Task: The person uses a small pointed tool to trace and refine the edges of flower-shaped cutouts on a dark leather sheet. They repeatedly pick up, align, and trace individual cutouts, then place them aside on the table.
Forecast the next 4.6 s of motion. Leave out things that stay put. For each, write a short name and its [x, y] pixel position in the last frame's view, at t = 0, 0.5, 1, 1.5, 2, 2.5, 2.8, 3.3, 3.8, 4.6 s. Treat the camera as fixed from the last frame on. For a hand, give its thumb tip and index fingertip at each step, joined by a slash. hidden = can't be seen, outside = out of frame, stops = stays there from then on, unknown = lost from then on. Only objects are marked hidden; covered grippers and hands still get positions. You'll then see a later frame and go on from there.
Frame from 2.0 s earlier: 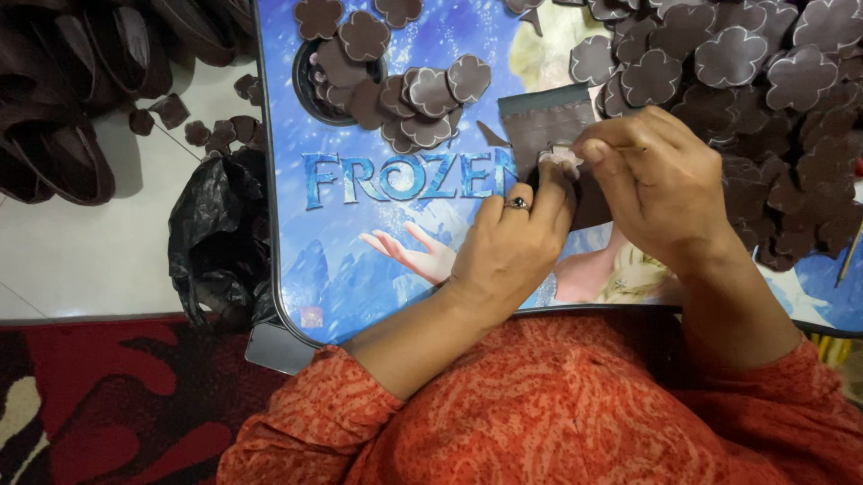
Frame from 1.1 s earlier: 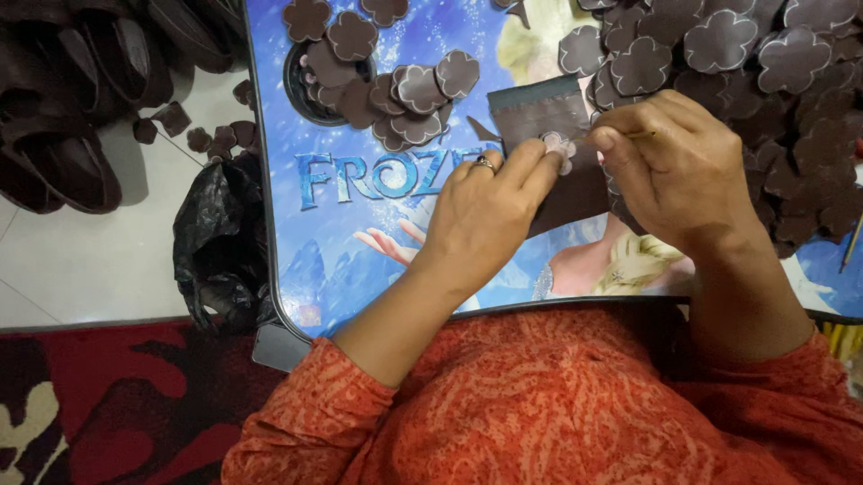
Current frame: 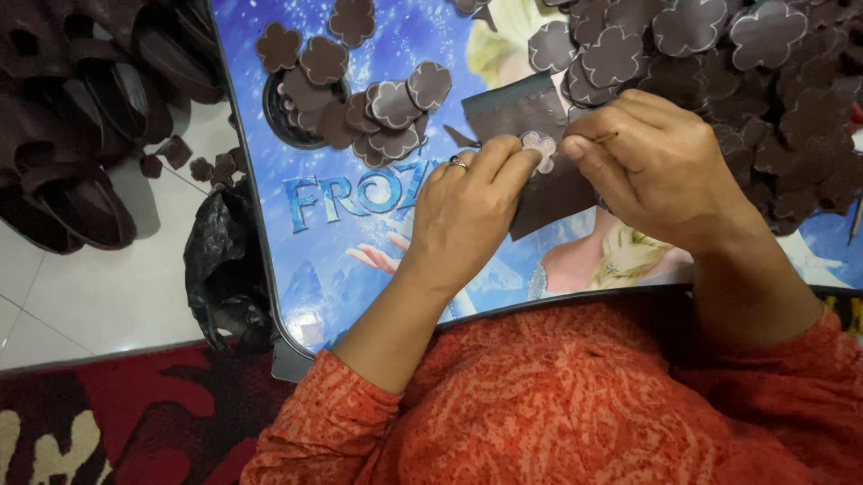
thin yellow tracing tool: [600, 137] [589, 131] [582, 134] [572, 146] [564, 153] [559, 159] [571, 152] [554, 170] [564, 160] [635, 134]
pale pink flower template: [538, 150] [532, 153] [529, 153] [525, 156] [523, 156] [518, 156] [523, 156] stops
brown leather flower cutout: [546, 145] [541, 148] [536, 149] hidden hidden hidden hidden hidden hidden [532, 160]
left hand: [518, 175]/[532, 154] [516, 176]/[527, 158] [513, 178]/[524, 157] [509, 174]/[515, 160] [507, 175]/[516, 159] [508, 176]/[516, 158] [506, 174]/[516, 157] [507, 172]/[515, 153] [507, 172]/[519, 154] [520, 175]/[516, 132]
right hand: [566, 144]/[579, 145] [561, 140]/[575, 138] [553, 138]/[569, 133] [543, 153]/[560, 148] [535, 167]/[552, 161] [532, 171]/[547, 163] [536, 167]/[554, 160] [524, 184]/[536, 172] [530, 176]/[545, 165] [596, 126]/[593, 149]

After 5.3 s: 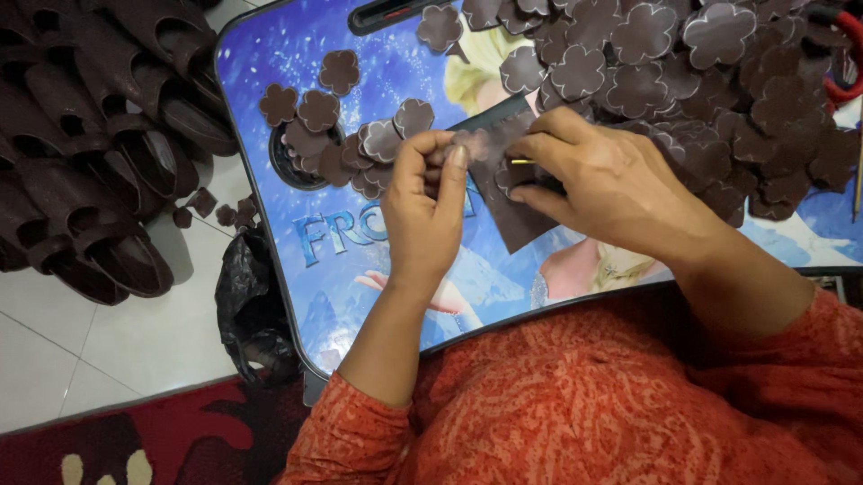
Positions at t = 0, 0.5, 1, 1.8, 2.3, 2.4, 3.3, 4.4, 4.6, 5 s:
thin yellow tracing tool: [523, 162] [532, 166] [542, 171] [553, 140] [548, 140] [549, 140] [558, 131] [563, 126] [564, 130] [547, 143]
pale pink flower template: [471, 145] [495, 161] [516, 170] [526, 158] [526, 149] [525, 149] [532, 145] [532, 148] [530, 151] [525, 160]
brown leather flower cutout: [514, 172] [643, 55] hidden hidden hidden hidden hidden hidden hidden hidden
brown leather flower cutout: [414, 119] [414, 119] [414, 119] [418, 114] [402, 95] [402, 97] [398, 141] [513, 152] [509, 157] [499, 167]
left hand: [462, 153]/[455, 142] [480, 162]/[481, 150] [499, 166]/[496, 151] [432, 143]/[407, 104] [394, 103]/[398, 96] [387, 102]/[395, 96] [410, 159]/[394, 126] [506, 176]/[499, 151] [503, 175]/[501, 152] [512, 178]/[500, 155]
right hand: [520, 198]/[518, 150] [662, 44]/[669, 32] [532, 183]/[531, 150] [555, 159]/[555, 138] [546, 149]/[548, 126] [546, 150]/[549, 125] [553, 143]/[554, 118] [550, 146]/[545, 118] [549, 152]/[543, 120] [537, 164]/[532, 132]

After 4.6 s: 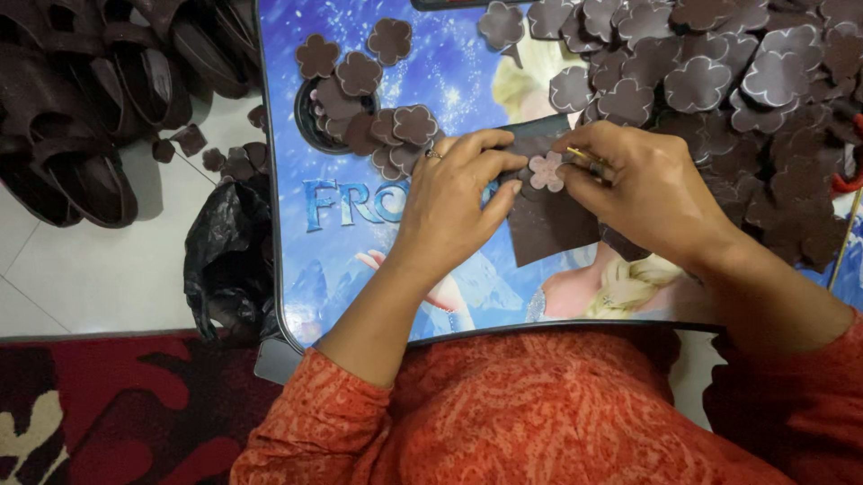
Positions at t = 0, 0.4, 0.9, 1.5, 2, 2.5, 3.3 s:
thin yellow tracing tool: [583, 159] [566, 167] [577, 177] stops
right hand: [564, 176]/[565, 144] [552, 184]/[554, 153] [571, 191]/[574, 165] stops

